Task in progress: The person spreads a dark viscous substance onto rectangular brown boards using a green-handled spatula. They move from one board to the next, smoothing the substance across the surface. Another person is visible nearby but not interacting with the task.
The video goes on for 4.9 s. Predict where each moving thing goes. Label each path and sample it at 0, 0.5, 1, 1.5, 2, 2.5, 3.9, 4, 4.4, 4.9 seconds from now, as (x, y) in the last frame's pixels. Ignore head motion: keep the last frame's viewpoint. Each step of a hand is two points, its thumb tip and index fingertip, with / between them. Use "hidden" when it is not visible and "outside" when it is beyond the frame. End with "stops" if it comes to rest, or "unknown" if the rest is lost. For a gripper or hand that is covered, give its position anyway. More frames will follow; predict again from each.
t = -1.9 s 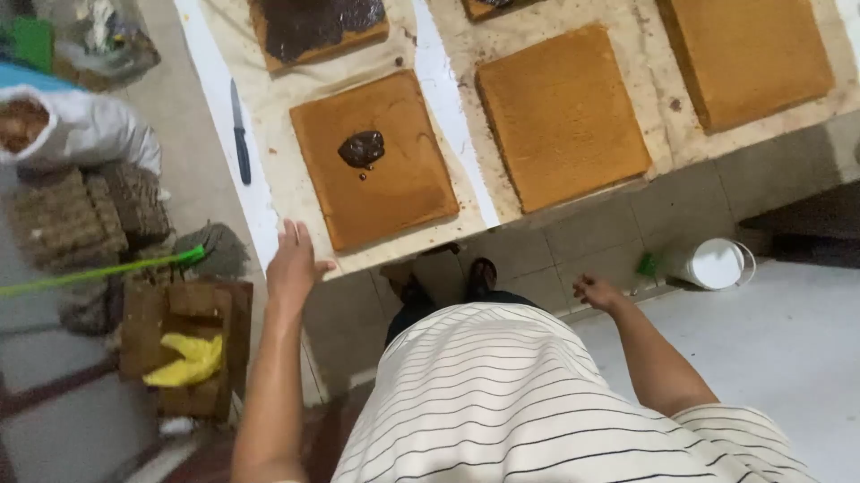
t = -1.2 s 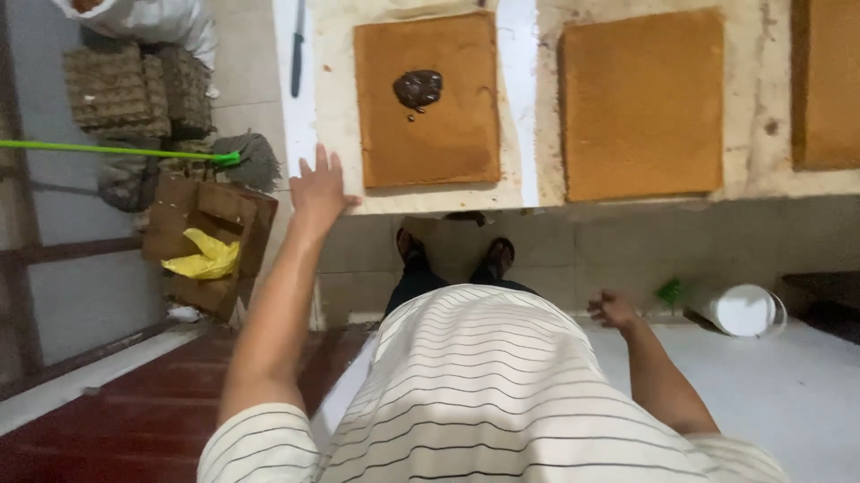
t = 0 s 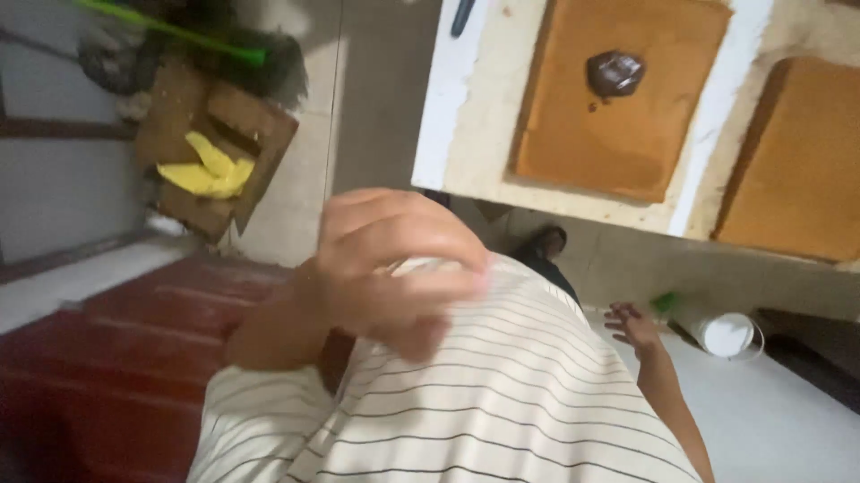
left hand: (461, 336)/(492, 297) (735, 296)/(765, 288) (585, 287)/(572, 273) (563, 309)/(552, 305) (666, 343)/(646, 333) (630, 346)/(611, 339) (749, 380)/(729, 371) (743, 376)/(724, 369) (783, 387)/(762, 380) outside/(836, 405)
right hand: (617, 307)/(610, 308) (735, 323)/(718, 322) (750, 345)/(737, 344) (779, 333)/(771, 329) (832, 333)/(820, 327) (840, 328)/(823, 329) outside outside outside outside

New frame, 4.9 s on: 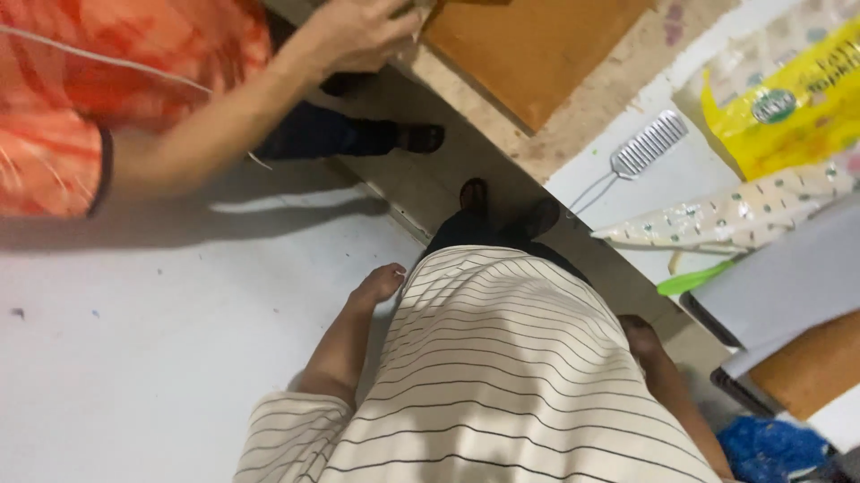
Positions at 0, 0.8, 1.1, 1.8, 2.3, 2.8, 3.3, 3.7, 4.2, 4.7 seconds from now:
green-handled spatula: (490, 32) (490, 32) (490, 32) (490, 32) (490, 32) (535, 31) (581, 25) outside outside outside
left hand: (400, 274)/(401, 271) (397, 255)/(402, 252) (408, 247)/(413, 243) (457, 201)/(472, 186) (479, 131)/(462, 110) (499, 133)/(488, 133) (434, 133)/(445, 129) (355, 75)/(369, 76) (321, 97)/(333, 102) (294, 142)/(304, 149)
right hand: (615, 317)/(610, 318) (618, 340)/(617, 336) (621, 291)/(605, 283) (530, 220)/(519, 210) (499, 187)/(493, 182) (503, 132)/(494, 134) (583, 94)/(584, 108) (569, 66)/(570, 75) (543, 92)/(552, 111) (587, 76)/(591, 89)

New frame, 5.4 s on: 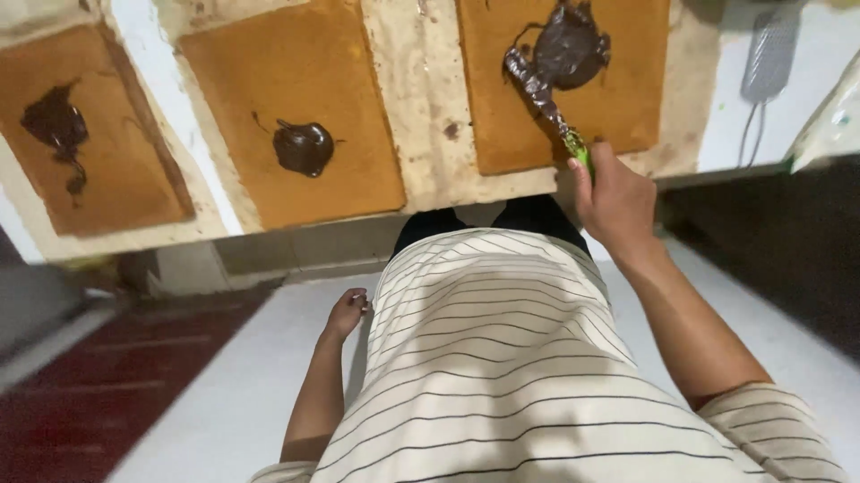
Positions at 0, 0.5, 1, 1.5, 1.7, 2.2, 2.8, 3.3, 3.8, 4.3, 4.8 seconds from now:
green-handled spatula: (555, 118) (625, 127) (529, 121) (516, 165) (553, 153) (592, 160) (576, 175) (570, 135) (591, 134) (611, 134) (585, 173)
left hand: (362, 299)/(365, 294) (300, 257)/(305, 265) (298, 260)/(302, 261) (300, 258)/(300, 262) (301, 260)/(300, 260) (292, 259)/(294, 259) (290, 251)/(292, 250) (292, 266)/(299, 263) stops
right hand: (570, 163)/(591, 170) (612, 159)/(621, 176) (523, 162)/(538, 177) (516, 202)/(528, 211) (543, 189)/(555, 200) (567, 200)/(575, 210) (558, 211)/(566, 213) (592, 166)/(622, 183) unknown

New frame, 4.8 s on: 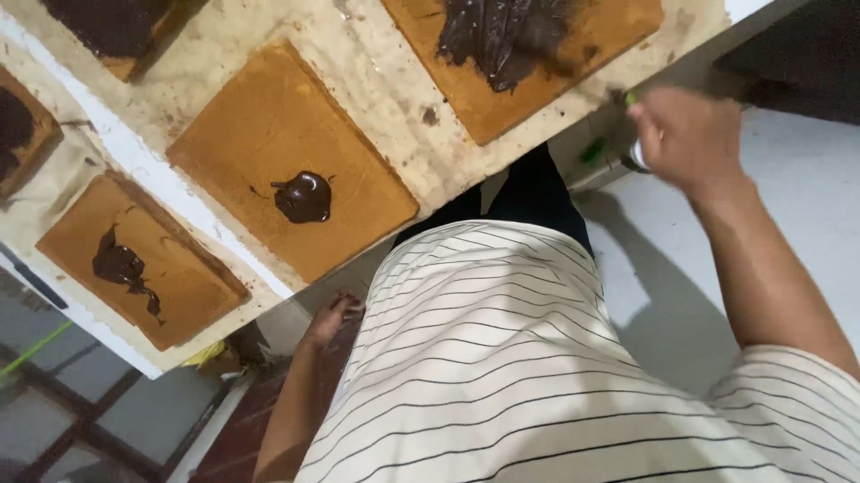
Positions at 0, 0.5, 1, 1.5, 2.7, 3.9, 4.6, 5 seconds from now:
green-handled spatula: (591, 83) (595, 101) (570, 114) (570, 108) (525, 92) outside outside outside
left hand: (352, 297)/(358, 293) (351, 286)/(354, 287) (348, 282)/(349, 282) (348, 278)/(351, 278) (348, 282)/(350, 280) stops
right hand: (638, 105)/(655, 130) (632, 150)/(631, 162) (603, 162)/(600, 167) (608, 159)/(606, 166) (573, 122)/(580, 136) (611, 14)/(606, 56) (580, 3)/(579, 44) outside

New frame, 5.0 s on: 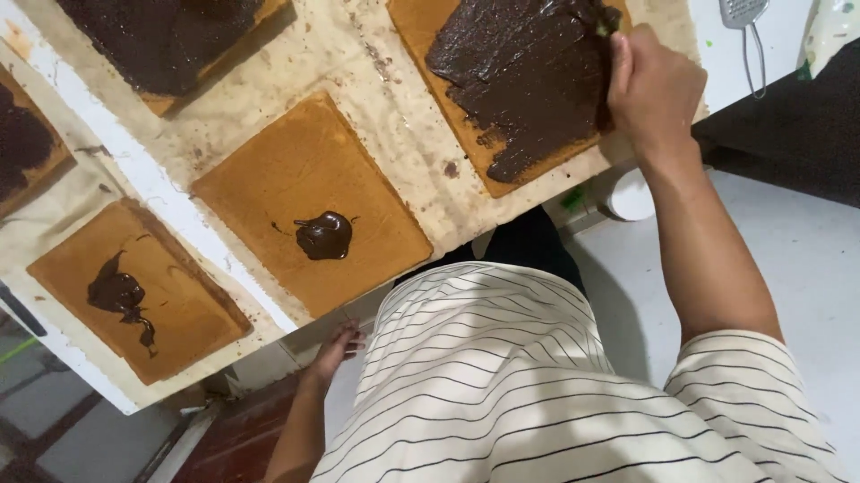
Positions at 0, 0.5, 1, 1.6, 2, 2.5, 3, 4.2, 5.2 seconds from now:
green-handled spatula: (594, 16) (592, 9) (593, 3) (569, 52) (628, 46) (503, 103) (520, 32) (590, 35) outside
right hand: (612, 41)/(618, 78) (604, 30)/(606, 58) (605, 22)/(603, 49) (622, 74)/(637, 97) (650, 85)/(644, 115) (529, 138)/(541, 154) (536, 54)/(552, 73) (632, 68)/(635, 100) (627, 3)/(628, 33)

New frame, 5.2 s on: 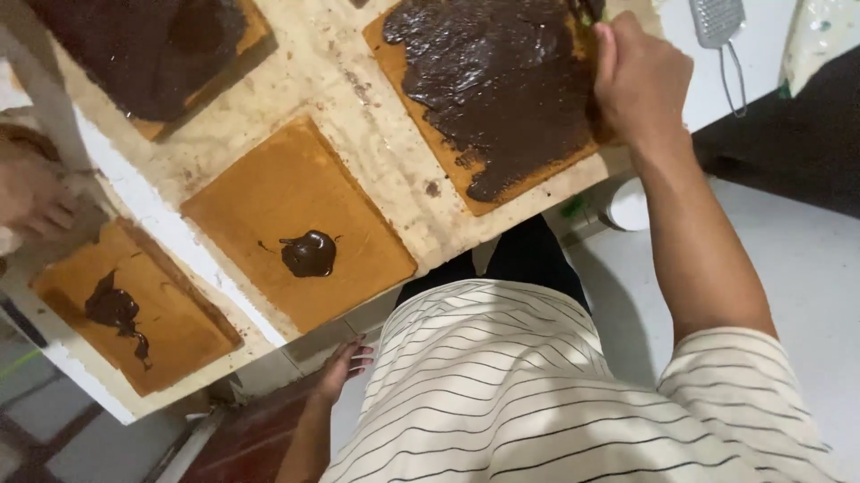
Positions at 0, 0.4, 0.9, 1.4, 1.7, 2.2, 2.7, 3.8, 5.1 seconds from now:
green-handled spatula: (586, 11) (576, 22) (500, 50) (434, 94) (450, 80) (473, 78) (476, 62) (558, 137) (517, 37)
left hand: (357, 338)/(366, 337) (353, 344)/(360, 343) (348, 342)/(359, 339) (347, 342)/(358, 341) (348, 346)/(358, 345) (342, 346)/(354, 345) (357, 357)/(368, 350) (468, 382)/(478, 367) (486, 400)/(493, 381)
right hand: (592, 25)/(597, 53) (591, 45)/(602, 64) (513, 90)/(525, 94) (463, 131)/(475, 137) (470, 141)/(485, 140) (505, 123)/(516, 135) (539, 82)/(556, 62) (597, 122)/(619, 104) (551, 16)/outside

